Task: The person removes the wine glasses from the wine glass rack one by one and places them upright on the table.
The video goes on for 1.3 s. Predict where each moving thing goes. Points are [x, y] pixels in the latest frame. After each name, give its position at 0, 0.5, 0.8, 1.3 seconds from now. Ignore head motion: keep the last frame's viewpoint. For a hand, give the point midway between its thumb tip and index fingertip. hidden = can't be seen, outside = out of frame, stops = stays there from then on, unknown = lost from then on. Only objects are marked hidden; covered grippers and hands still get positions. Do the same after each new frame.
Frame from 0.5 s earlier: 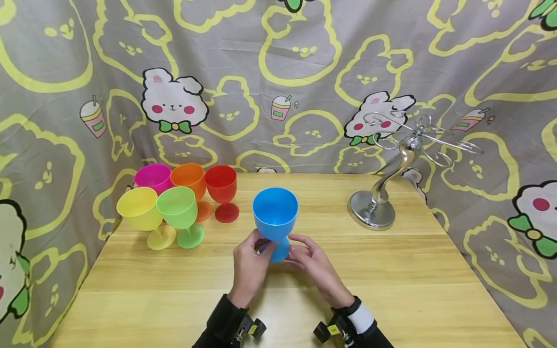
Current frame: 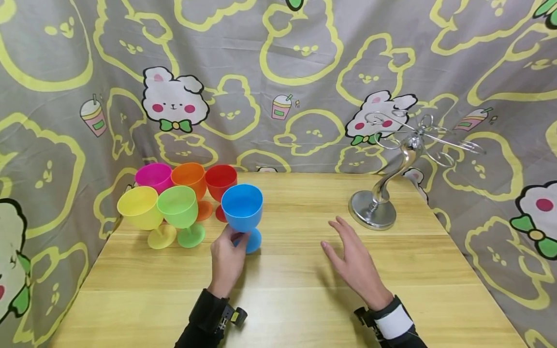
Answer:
blue plastic wine glass: [244, 215] [229, 219] [220, 216] [215, 213]
left hand: [252, 231] [237, 234] [230, 230] [226, 227]
right hand: [332, 235] [347, 241] stops

